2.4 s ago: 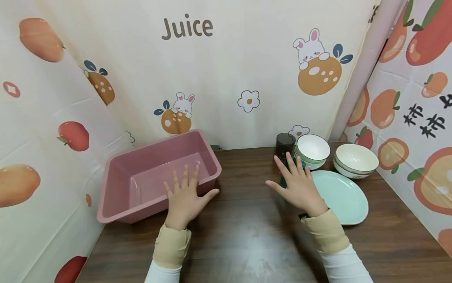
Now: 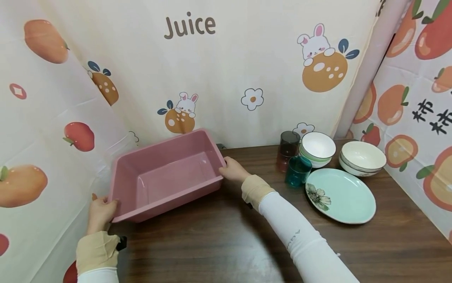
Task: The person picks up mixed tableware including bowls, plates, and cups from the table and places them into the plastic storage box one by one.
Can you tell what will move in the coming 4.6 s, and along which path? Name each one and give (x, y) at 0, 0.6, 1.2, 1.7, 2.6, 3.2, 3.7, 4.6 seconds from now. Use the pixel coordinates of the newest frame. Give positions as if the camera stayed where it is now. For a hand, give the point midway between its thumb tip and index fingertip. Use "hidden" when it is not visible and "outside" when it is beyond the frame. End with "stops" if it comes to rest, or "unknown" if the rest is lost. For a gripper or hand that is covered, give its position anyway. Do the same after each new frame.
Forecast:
pink plastic storage box: (167, 176) (177, 178) (188, 181) (195, 183) (212, 187) (221, 189) (223, 190) (224, 191)
left hand: (112, 201) (122, 202) (130, 201) (136, 201) (152, 200) (160, 200) stops
right hand: (220, 166) (231, 170) (241, 175) (249, 178) (270, 190) (281, 196) (284, 198) (319, 181)

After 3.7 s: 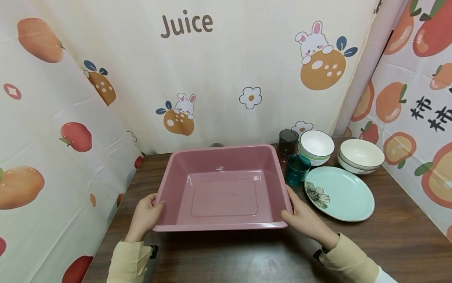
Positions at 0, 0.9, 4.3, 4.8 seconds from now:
mint green flower plate: (339, 194) (339, 194) hidden (344, 178)
right hand: (283, 197) (318, 180) unknown

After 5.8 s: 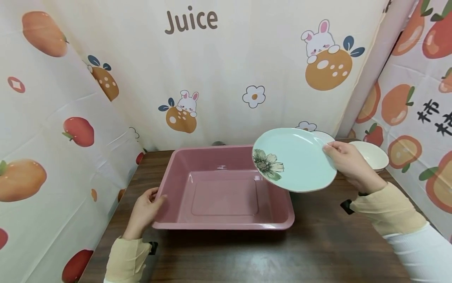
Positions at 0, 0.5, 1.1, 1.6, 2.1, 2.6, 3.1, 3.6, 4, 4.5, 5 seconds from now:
mint green flower plate: (295, 160) (270, 158) (249, 168) (242, 175) (240, 170) (236, 170) (233, 176) (238, 184) (243, 188) (243, 191) (242, 194)
left hand: (161, 194) (151, 177) (192, 162) (216, 169) (212, 160) (209, 155) (210, 160) (218, 167) (223, 175) (222, 180) (220, 186)
right hand: (324, 147) (299, 147) (277, 154) (270, 161) (268, 158) (278, 157) (282, 172) (278, 179) stops

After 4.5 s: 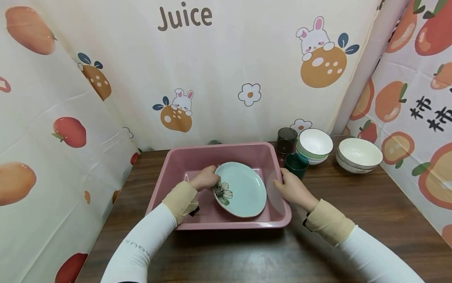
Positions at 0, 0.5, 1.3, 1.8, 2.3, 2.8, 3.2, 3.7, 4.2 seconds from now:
left hand: (219, 179) (217, 186) (216, 194) (215, 190) (214, 164) (188, 144) (153, 153) (140, 182) (161, 190)

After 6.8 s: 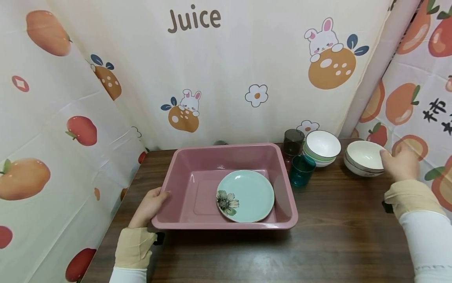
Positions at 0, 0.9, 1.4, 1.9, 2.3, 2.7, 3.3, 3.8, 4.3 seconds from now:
cream ceramic bowl: (368, 156) hidden hidden hidden hidden (374, 143) (350, 133) (316, 140) (286, 150)
left hand: (169, 194) (169, 195) (169, 194) (169, 195) (169, 194) (169, 194) (169, 194) (170, 193) (163, 185)

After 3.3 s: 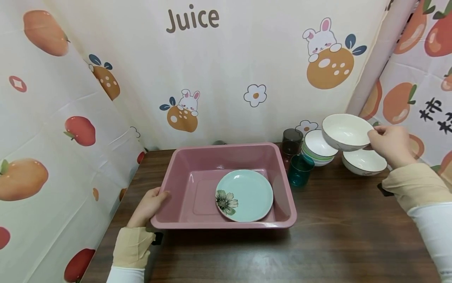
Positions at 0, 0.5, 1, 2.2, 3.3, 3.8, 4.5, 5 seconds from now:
cream ceramic bowl: (348, 132) (314, 140) (284, 150) (257, 167) (250, 173) (247, 177) (248, 185) (248, 188)
left hand: (169, 194) (169, 193) (162, 185) (229, 163) (236, 171) (233, 172) (233, 180) (232, 183)
right hand: (373, 131) (337, 134) (306, 142) (276, 158) (268, 164) (276, 161) (286, 171) (284, 176)

